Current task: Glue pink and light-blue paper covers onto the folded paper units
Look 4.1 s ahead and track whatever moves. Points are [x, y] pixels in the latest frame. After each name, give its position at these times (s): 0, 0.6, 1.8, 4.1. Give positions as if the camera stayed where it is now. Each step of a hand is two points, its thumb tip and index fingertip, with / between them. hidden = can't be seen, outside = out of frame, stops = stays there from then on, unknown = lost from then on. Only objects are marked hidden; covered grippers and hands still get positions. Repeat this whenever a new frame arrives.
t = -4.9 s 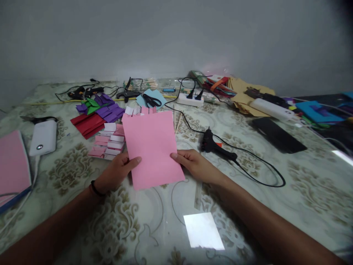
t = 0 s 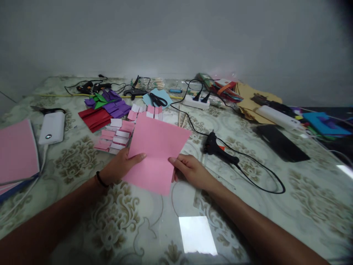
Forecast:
pink paper sheet: [155, 154] [160, 145] [156, 135] [157, 144]
right hand: [168, 157]/[171, 172] [167, 159]/[169, 171] [165, 160]/[168, 172] [192, 139]/[192, 158]

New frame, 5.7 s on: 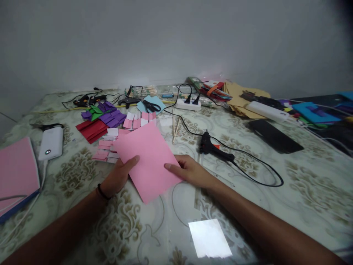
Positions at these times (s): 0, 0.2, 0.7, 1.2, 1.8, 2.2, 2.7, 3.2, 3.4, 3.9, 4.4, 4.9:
pink paper sheet: [149, 160] [155, 180] [154, 182] [149, 189] [151, 202] [147, 208] [142, 227] [148, 221] [154, 216] [165, 199] [172, 186] [166, 190]
left hand: [140, 157]/[142, 156] [147, 167]/[147, 163] [142, 158]/[140, 172] [139, 153]/[133, 165] [145, 159]/[137, 171] [146, 162]/[143, 166] [154, 180]/[152, 186] [152, 179]/[147, 186] [151, 178]/[147, 185] [151, 175]/[147, 181] [149, 173]/[145, 178] [148, 166]/[145, 172]
right hand: [164, 165]/[168, 173] [166, 162]/[167, 173] [168, 155]/[172, 174] [163, 165]/[173, 180] [162, 167]/[163, 170] [160, 174]/[168, 179] [153, 183]/[162, 188] [157, 177]/[168, 185] [160, 170]/[169, 179] [172, 153]/[176, 162] [179, 146]/[184, 153] [176, 151]/[173, 149]

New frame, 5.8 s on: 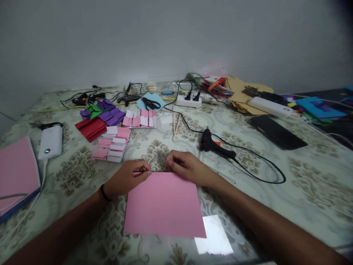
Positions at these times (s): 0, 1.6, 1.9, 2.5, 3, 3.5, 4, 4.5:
pink paper sheet: [164, 203] [169, 144] [175, 154] [171, 153] [171, 153] [168, 150] [167, 146] [159, 148]
left hand: [150, 173]/[149, 176] [149, 168]/[151, 165] [151, 177]/[149, 186] [147, 178]/[147, 183] [148, 176]/[147, 179] stops
right hand: [168, 164]/[169, 168] [161, 167]/[174, 182] [153, 175]/[159, 189] [155, 176]/[158, 184] [156, 178]/[164, 183] [156, 175]/[163, 183] [153, 168]/[158, 179] [148, 171]/[157, 181]

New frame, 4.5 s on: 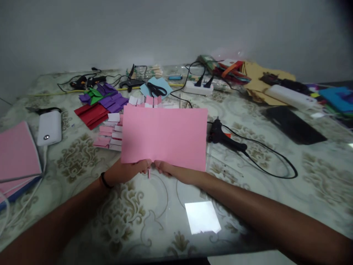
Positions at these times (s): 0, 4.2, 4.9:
pink paper sheet: [164, 138] [136, 138] [133, 139]

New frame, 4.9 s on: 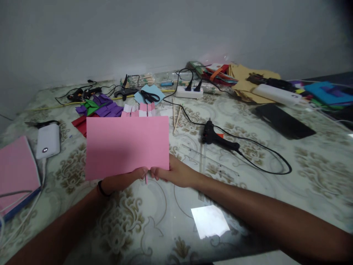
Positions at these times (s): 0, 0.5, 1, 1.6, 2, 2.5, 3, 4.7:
pink paper sheet: [128, 146] [127, 144] [123, 142] [122, 141] [122, 139] [122, 140] [123, 140] [121, 143]

